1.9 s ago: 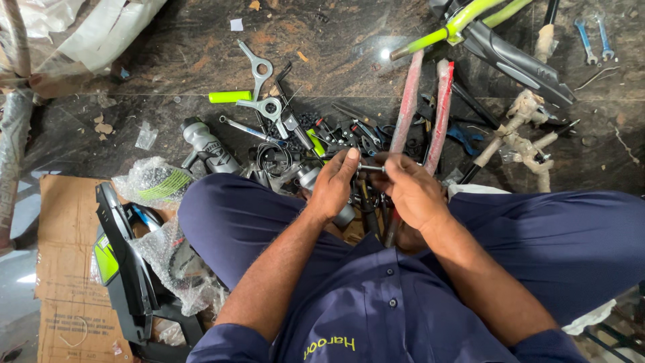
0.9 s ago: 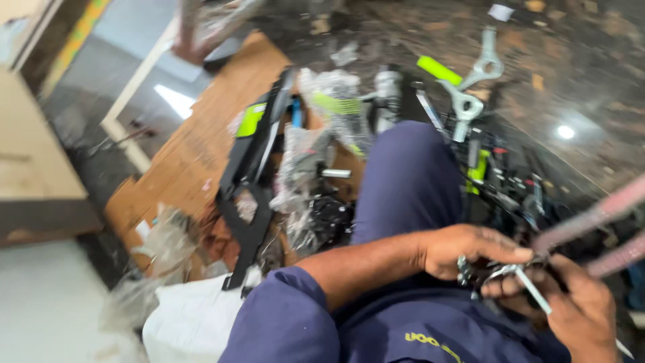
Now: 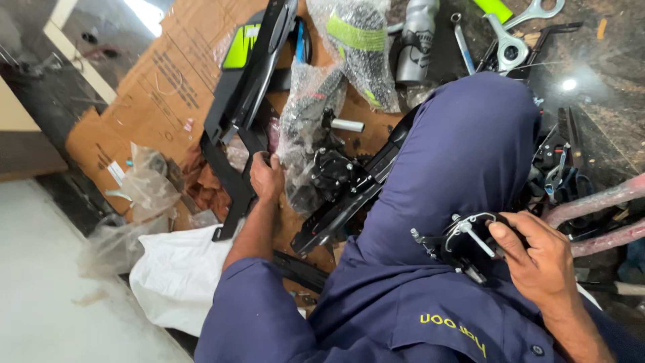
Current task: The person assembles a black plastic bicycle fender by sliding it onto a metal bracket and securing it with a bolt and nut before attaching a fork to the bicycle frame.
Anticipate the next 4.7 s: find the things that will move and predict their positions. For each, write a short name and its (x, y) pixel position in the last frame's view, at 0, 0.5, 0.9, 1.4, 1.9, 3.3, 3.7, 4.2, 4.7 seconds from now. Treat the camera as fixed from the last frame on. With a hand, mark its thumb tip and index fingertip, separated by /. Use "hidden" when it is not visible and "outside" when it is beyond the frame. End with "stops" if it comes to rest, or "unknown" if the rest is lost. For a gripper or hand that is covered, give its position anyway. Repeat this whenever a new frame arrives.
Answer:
black caliper brake with silver bolt: (462, 234) (459, 232) (457, 232) (455, 232) (477, 235) (601, 290) outside outside outside
black fender with red reflector: (353, 197) (353, 197) (364, 194) (372, 221) (369, 205) outside outside outside outside
left hand: (276, 156)/(269, 157) (324, 203)/(313, 196) (326, 217)/(322, 207) (314, 198)/(311, 197) (379, 182)/(378, 164) (412, 120)/(414, 59) outside (643, 287)/(622, 271) (587, 265)/(570, 261)
right hand: (492, 222)/(496, 217) (488, 218)/(493, 212) (489, 220)/(494, 213) (488, 222)/(491, 215) (513, 257)/(523, 261) (631, 297)/(623, 292) outside outside outside

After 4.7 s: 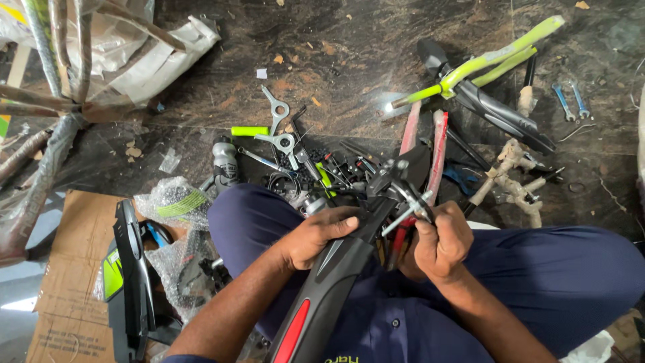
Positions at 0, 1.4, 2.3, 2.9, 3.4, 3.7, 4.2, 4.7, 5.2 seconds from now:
black caliper brake with silver bolt: (411, 198) (369, 216) (374, 209) (374, 210) (367, 214) (354, 210) (343, 150) (332, 160) (322, 163)
black fender with red reflector: (348, 247) (330, 270) (332, 271) (332, 273) (331, 274) (329, 264) (323, 219) (320, 217) (312, 204)
left hand: (353, 218)/(368, 217) (361, 250)/(368, 233) (362, 241)/(364, 241) (362, 242)/(358, 244) (355, 240)/(353, 240) (343, 230)/(343, 237) (334, 175)/(333, 182) (330, 182)/(330, 184) (320, 185)/(322, 186)
right hand: (421, 216)/(427, 215) (372, 228)/(384, 202) (379, 217)/(393, 209) (378, 213)/(392, 211) (375, 225)/(387, 214) (396, 213)/(398, 198) (387, 196)/(390, 197) (379, 187)/(377, 183) (370, 172)/(371, 170)

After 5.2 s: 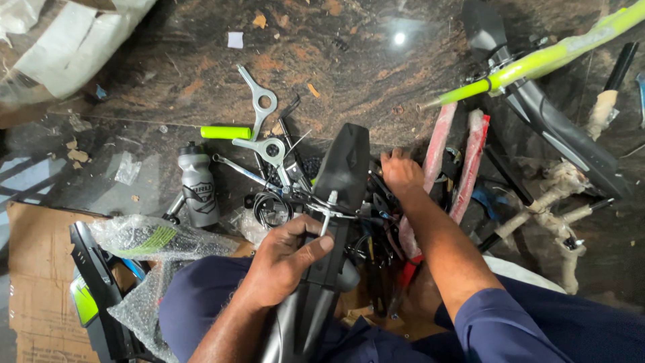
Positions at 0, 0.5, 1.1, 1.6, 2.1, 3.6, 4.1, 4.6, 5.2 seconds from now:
black caliper brake with silver bolt: (331, 210) (332, 173) (392, 186) (405, 219) (369, 204) (364, 185) (362, 174) (377, 190) (366, 180)
black fender with red reflector: (317, 272) (322, 264) (419, 273) (437, 265) (444, 275) (432, 286) (426, 283) (433, 280) (434, 292)
left hand: (328, 245)/(330, 241) (335, 205)/(333, 207) (399, 255)/(370, 219) (410, 257)/(383, 207) (367, 224)/(340, 207) (354, 197)/(320, 194) (359, 189)/(323, 190) (366, 204)/(331, 202) (344, 208)/(325, 179)
right hand: (388, 165)/(390, 161) (443, 167)/(452, 156) (395, 277)/(452, 210) (405, 288)/(443, 203) (417, 304)/(421, 212) (397, 299)/(422, 220) (402, 283)/(422, 226) (391, 286)/(420, 205) (390, 293)/(434, 210)

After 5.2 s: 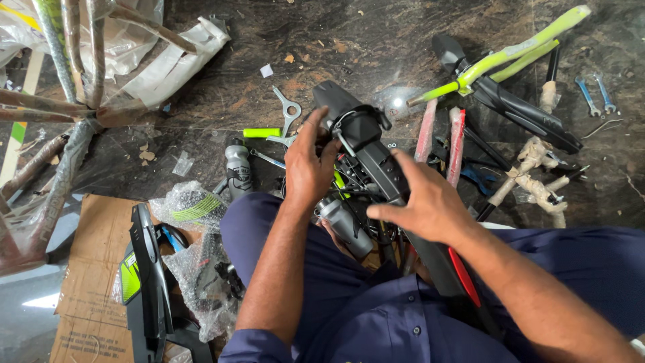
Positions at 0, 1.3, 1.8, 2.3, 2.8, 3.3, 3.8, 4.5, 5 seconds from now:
black caliper brake with silver bolt: (351, 119) (363, 146) (365, 158) (377, 155) (365, 145) (367, 159) (364, 156) (355, 158) (342, 171)
black fender with red reflector: (405, 202) (407, 212) (411, 218) (418, 211) (415, 200) (411, 215) (415, 221) (421, 227) (420, 225)
left hand: (337, 143)/(324, 119) (350, 158)/(352, 136) (353, 148)/(346, 130) (333, 147)/(336, 128) (330, 153)/(350, 130) (370, 172)/(345, 134) (355, 172)/(355, 148) (340, 175)/(357, 153) (343, 189)/(333, 160)
right hand: (374, 209)/(400, 147) (381, 182)/(394, 162) (385, 165)/(389, 168) (408, 159)/(401, 162) (404, 147)/(393, 141) (384, 170)/(390, 162) (390, 210)/(398, 173) (394, 198)/(395, 187) (390, 199)/(396, 192)

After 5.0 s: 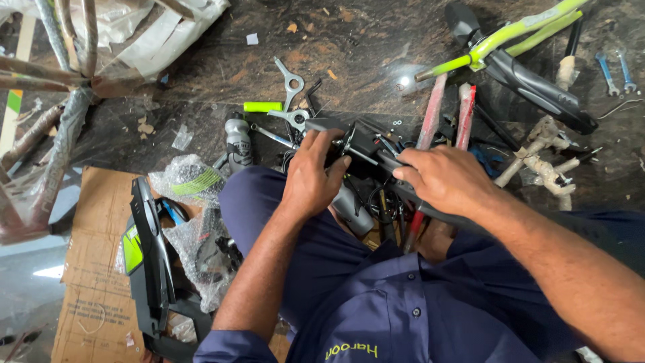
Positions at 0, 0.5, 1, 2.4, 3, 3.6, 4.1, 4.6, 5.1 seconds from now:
black caliper brake with silver bolt: (348, 143) (346, 152) (371, 162) (233, 87) (245, 87) (241, 86) (332, 120) (362, 133) (367, 138)
black fender with red reflector: (428, 202) (424, 203) (427, 218) (312, 97) (307, 91) (281, 91) (366, 145) (370, 155) (347, 131)
red bicycle fork in plastic wrap: (441, 151) (441, 151) (441, 151) (441, 151) (408, 170) (617, 167) (436, 183) (395, 159) (374, 154)
left hand: (348, 163)/(338, 132) (351, 177)/(340, 141) (363, 190)/(364, 152) (238, 104)/(223, 91) (250, 96)/(232, 88) (251, 96)/(228, 84) (337, 133)/(319, 114) (361, 146)/(350, 123) (358, 150)/(357, 130)
right hand: (398, 174)/(404, 167) (394, 173)/(398, 168) (389, 167)/(394, 167) (387, 248)/(387, 244) (405, 253)/(398, 243) outside (550, 121)/(556, 131) (487, 85)/(489, 105) (470, 90)/(467, 113)

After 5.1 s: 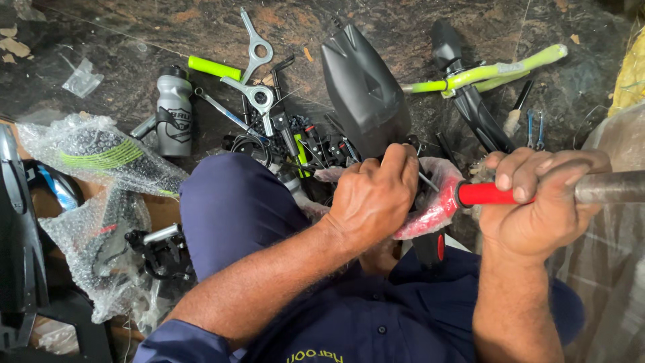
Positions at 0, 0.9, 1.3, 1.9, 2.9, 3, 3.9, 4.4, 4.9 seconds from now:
black caliper brake with silver bolt: (415, 166) (274, 127) (105, 17) (314, 86) (341, 98) (343, 99) (336, 100) (328, 93) (318, 99)
black fender with red reflector: (393, 151) (311, 160) (235, 16) (391, 124) (414, 134) (413, 135) (444, 106) (385, 126) (359, 131)
red bicycle fork in plastic wrap: (441, 197) (428, 221) (367, 222) (318, 229) (318, 229) (318, 229) (313, 241) (554, 275) (567, 273)
left hand: (401, 176)/(405, 154) (276, 139)/(266, 112) (139, 49)/(107, 17) (318, 102)/(302, 84) (343, 110)/(325, 92) (347, 112)/(330, 91) (339, 113)/(328, 101) (332, 107)/(314, 91) (322, 110)/(306, 98)
right hand: (577, 169)/(544, 182) (376, 287)/(395, 269) (321, 325)/(312, 305) (366, 152)/(368, 148) (391, 115)/(398, 109) (385, 112)/(393, 107) (286, 341)/(279, 321) (605, 309)/(611, 279) outside

